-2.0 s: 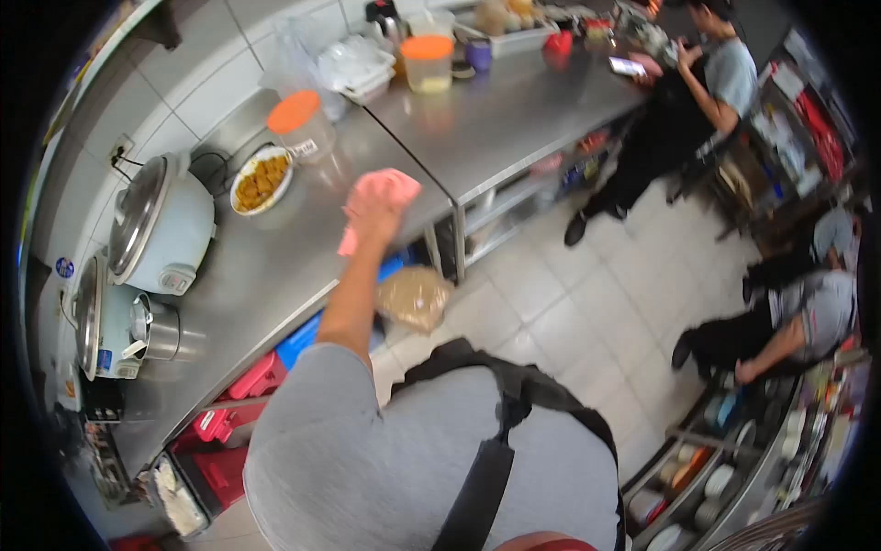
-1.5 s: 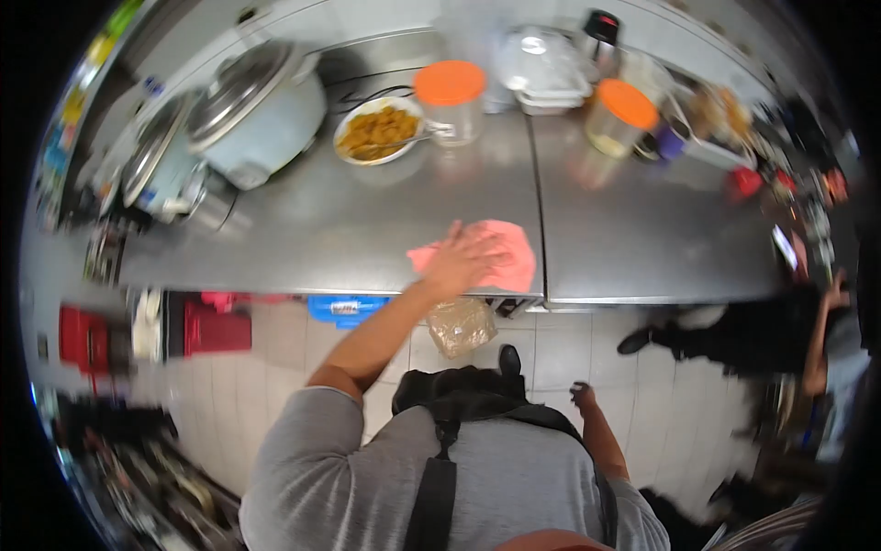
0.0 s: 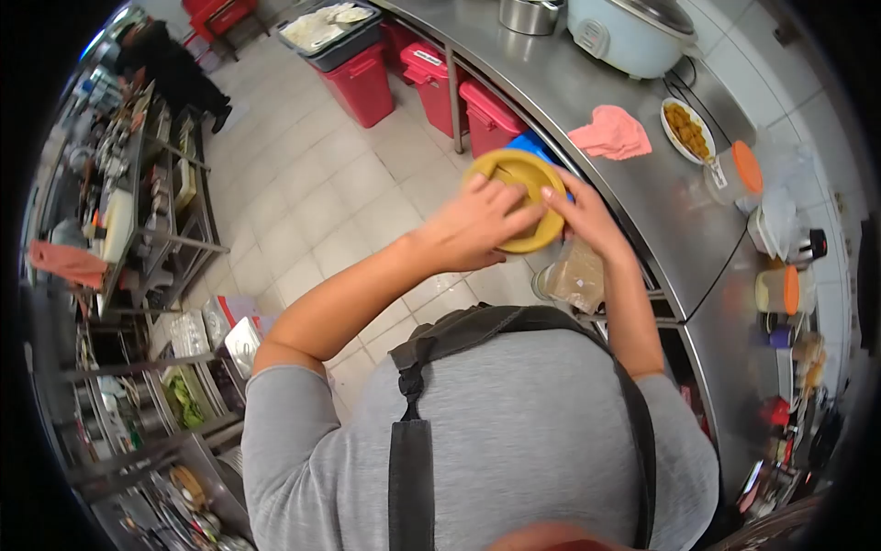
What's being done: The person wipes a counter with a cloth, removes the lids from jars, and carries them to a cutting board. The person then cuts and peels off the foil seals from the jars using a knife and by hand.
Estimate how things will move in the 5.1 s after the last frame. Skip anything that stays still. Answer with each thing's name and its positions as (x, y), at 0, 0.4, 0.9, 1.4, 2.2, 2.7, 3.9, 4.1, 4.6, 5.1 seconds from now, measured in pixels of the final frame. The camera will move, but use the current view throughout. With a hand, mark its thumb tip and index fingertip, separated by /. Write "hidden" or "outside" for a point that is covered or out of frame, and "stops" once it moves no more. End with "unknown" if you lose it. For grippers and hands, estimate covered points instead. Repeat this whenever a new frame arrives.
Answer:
yellow plastic lid: (515, 201) (521, 86) (542, 28) outside (510, 46) stops
translucent plastic container: (546, 209) (563, 112) (574, 66) (607, 51) (606, 39) outside (380, 46) (408, 45) (542, 24) (577, 53)
metal spoon: hidden hidden hidden (577, 49) (575, 56) outside (214, 150) (216, 131) (342, 37) (480, 9)
left hand: (502, 259)/(546, 210) (532, 137)/(541, 59) (544, 24)/(541, 20) outside outside outside (200, 187)/(203, 190) (200, 169)/(204, 172) (318, 53)/(319, 57) (460, 12)/(458, 16)
right hand: (548, 200)/(542, 179) (622, 131)/(571, 110) (607, 65)/(585, 60) (638, 73)/(628, 68) (658, 63)/(646, 52) (651, 12)/outside (375, 42)/(377, 17) (401, 41)/(410, 16) (580, 34)/(565, 30) (598, 81)/(599, 79)

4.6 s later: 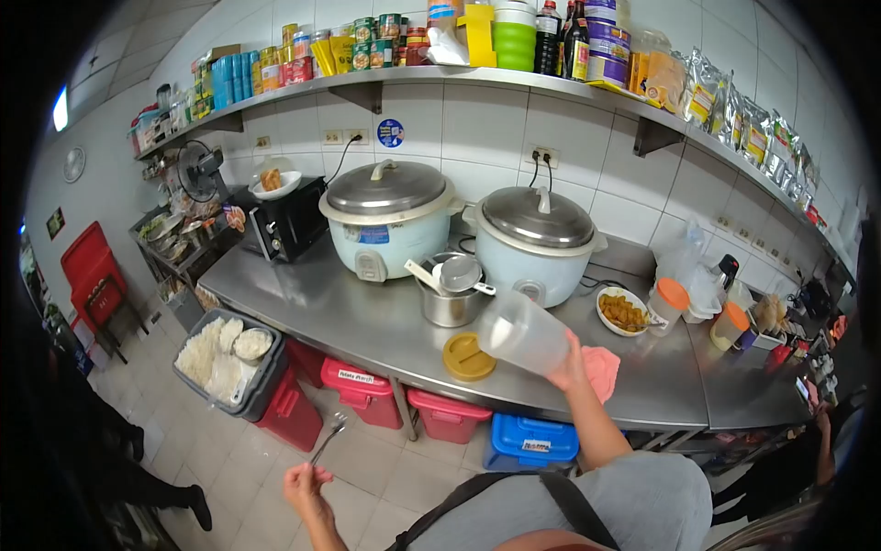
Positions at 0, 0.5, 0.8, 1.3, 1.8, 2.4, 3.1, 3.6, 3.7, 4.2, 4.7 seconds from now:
metal spoon: (326, 441) (433, 330) (427, 339) (412, 323) (412, 323) (412, 323) (412, 323) (412, 323) (412, 323) (412, 323) hidden
left hand: (303, 465)/(306, 467) (414, 343)/(412, 347) (406, 354)/(404, 349) (169, 166)/(151, 133) (176, 185)/(159, 156) (216, 169)/(212, 147) (218, 176)/(220, 158) (239, 162)/(241, 138) (235, 165)/(235, 140) (277, 288)/(280, 286) (283, 293)/(286, 289)
right hand: (564, 328)/(539, 326) (555, 336)/(550, 332) (560, 333)/(561, 321) (494, 116)/(487, 88) (304, 122)/(289, 104) (347, 122)/(339, 105) (379, 143)/(357, 116) (396, 121)/(382, 93) (395, 111)/(384, 83) (366, 59)/(374, 49) (373, 56)/(379, 55)

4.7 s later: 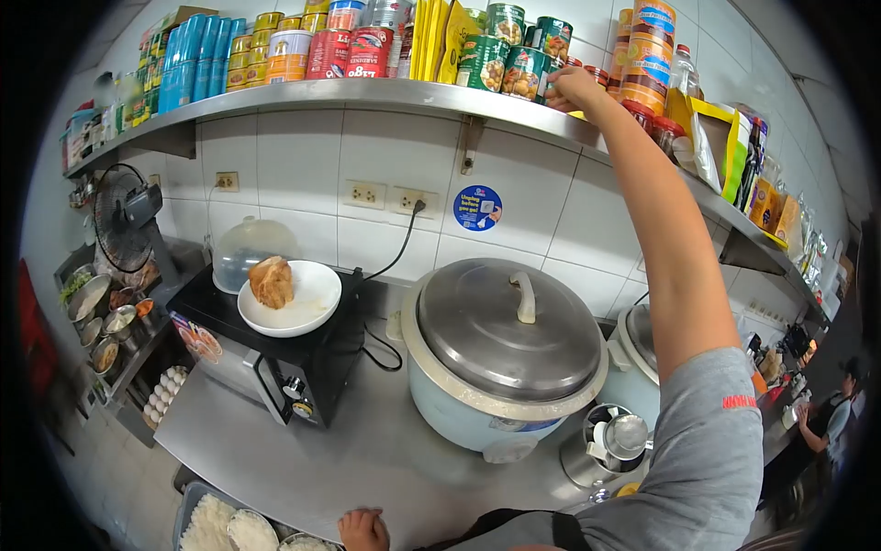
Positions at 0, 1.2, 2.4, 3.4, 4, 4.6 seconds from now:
red-lidded jar with yellow label: (566, 80) (578, 44) (378, 523) stops
small clear plastic wrapper: hidden hidden (562, 100) (532, 69) (510, 92) (510, 92)
left hand: (377, 518)/(379, 511) (375, 504)/(362, 491) (395, 525)/(368, 511) stops
right hand: (548, 85)/(546, 86) (587, 30)/(614, 24) (565, 90)/(564, 91) (546, 64)/(543, 64) (582, 115)/(583, 104) (583, 106)/(590, 84)

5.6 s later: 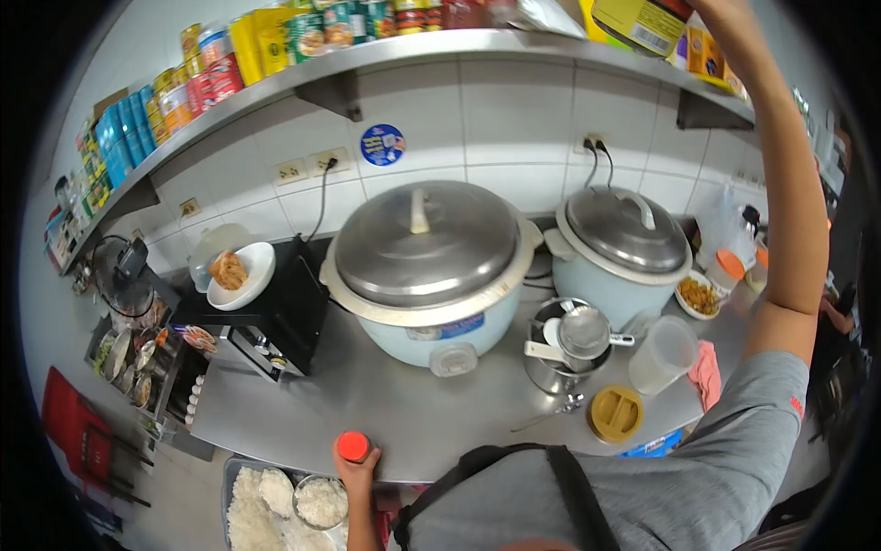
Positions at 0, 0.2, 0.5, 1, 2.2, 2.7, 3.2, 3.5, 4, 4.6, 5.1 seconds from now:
pink cloth: (706, 372) (706, 372) (706, 372) (706, 372) (706, 372) (706, 372) (706, 372) (706, 362) (734, 333) stops
yellow plastic lid: (615, 413) (615, 413) (615, 413) (615, 413) (615, 413) (632, 418) (469, 439) (467, 429) stops
red-lidded jar with yellow label: (354, 450) (401, 452) (508, 445) (571, 435) (533, 414) stops
red-lidded jar with yellow label: (641, 21) (747, 134) (757, 305) (715, 339) (652, 412) (668, 392) (656, 400) (655, 399) (655, 399) (656, 402) (656, 393)
left hand: (381, 453)/(344, 434) (430, 455)/(394, 436) (535, 450)/(500, 430) (595, 436)/(566, 422) (560, 425)/(532, 418) (632, 453)/(635, 437) (458, 465)/(458, 457) (476, 452)/(455, 451) (640, 421)/(629, 403) (670, 406)/(650, 392) (670, 397)/(651, 381)
right hand: outside (760, 116)/(765, 89) (756, 332)/(760, 272) (715, 353)/(718, 316) (658, 431)/(653, 396) (667, 402)/(675, 371) (660, 413)/(667, 381) (698, 389)/(702, 367) (732, 339)/(736, 323) (698, 353)/(699, 330) (697, 351)/(700, 324)

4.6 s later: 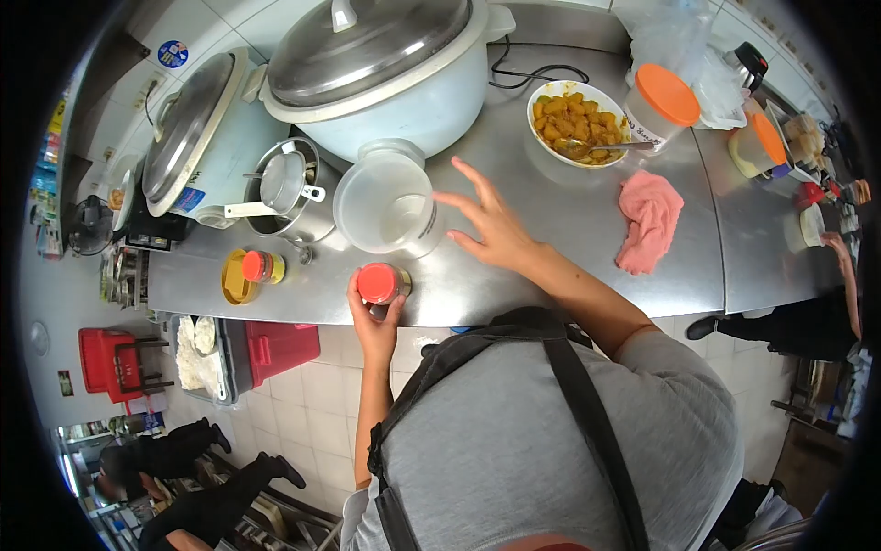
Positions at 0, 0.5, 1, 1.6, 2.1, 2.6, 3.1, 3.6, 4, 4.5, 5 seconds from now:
red-lidded jar with yellow label: (263, 267) (263, 267) (263, 267) (263, 267) (263, 267) (265, 265) (330, 293) (372, 245) stops
red-lidded jar with yellow label: (383, 284) (389, 271) (398, 279) (406, 291) (405, 298) (407, 298) (401, 295) (401, 297) (416, 289) (431, 287) (422, 279)
left hand: (404, 297)/(360, 269) (413, 283)/(370, 253) (421, 295)/(382, 263) (434, 303)/(390, 266) (432, 318)/(404, 268) (268, 256)/(239, 243) (345, 304)/(310, 272) (408, 313)/(375, 274) (433, 310)/(401, 270) (443, 311)/(419, 268) (430, 306)/(408, 259)
right hand: (453, 232)/(440, 192) (445, 227)/(427, 184) (461, 236)/(456, 217) (430, 300)/(423, 289) (428, 309)/(413, 297) (423, 308)/(419, 298) (427, 305)/(419, 300) (427, 304)/(424, 297) (445, 301)/(441, 293) (462, 295)/(455, 287) (485, 300)/(480, 295)

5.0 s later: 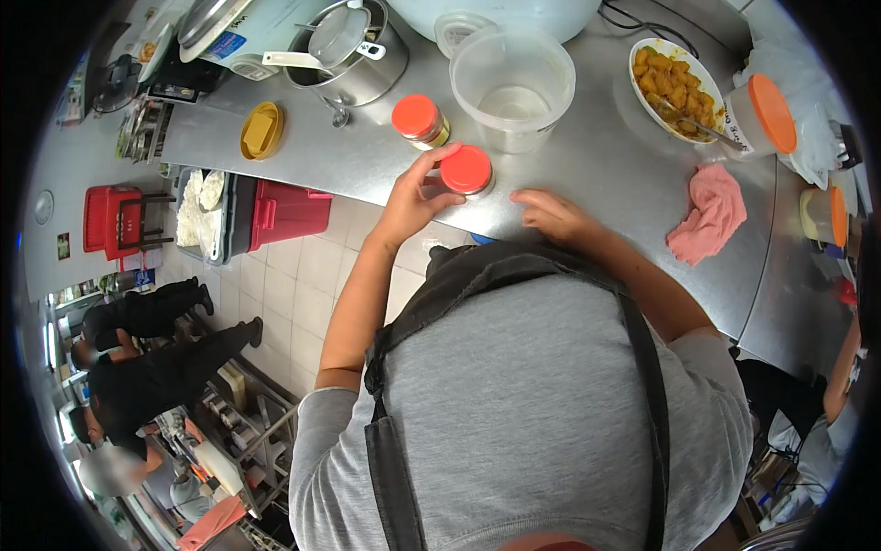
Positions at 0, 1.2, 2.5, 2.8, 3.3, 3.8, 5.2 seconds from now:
red-lidded jar with yellow label: (420, 121) (420, 121) (420, 121) (420, 121) (420, 121) (424, 144) (467, 179)
red-lidded jar with yellow label: (467, 172) hidden (491, 167) (491, 167) (491, 167) (485, 173) (437, 115)
clear plastic seal ring: hidden (551, 176) (576, 181) (600, 183) (589, 141) stops
left hand: (467, 204)/(458, 145) (534, 165)/(533, 136) (568, 203)/(555, 147) (529, 214)/(535, 172) (419, 129)/(403, 90) (444, 161)/(409, 115) (490, 207)/(463, 154)
right hand: (528, 219)/(524, 211) (560, 200)/(564, 191) (581, 172)/(595, 153) (612, 175)/(616, 156) (651, 180)/(660, 141) (504, 197)/(490, 174) (488, 202)/(492, 193)

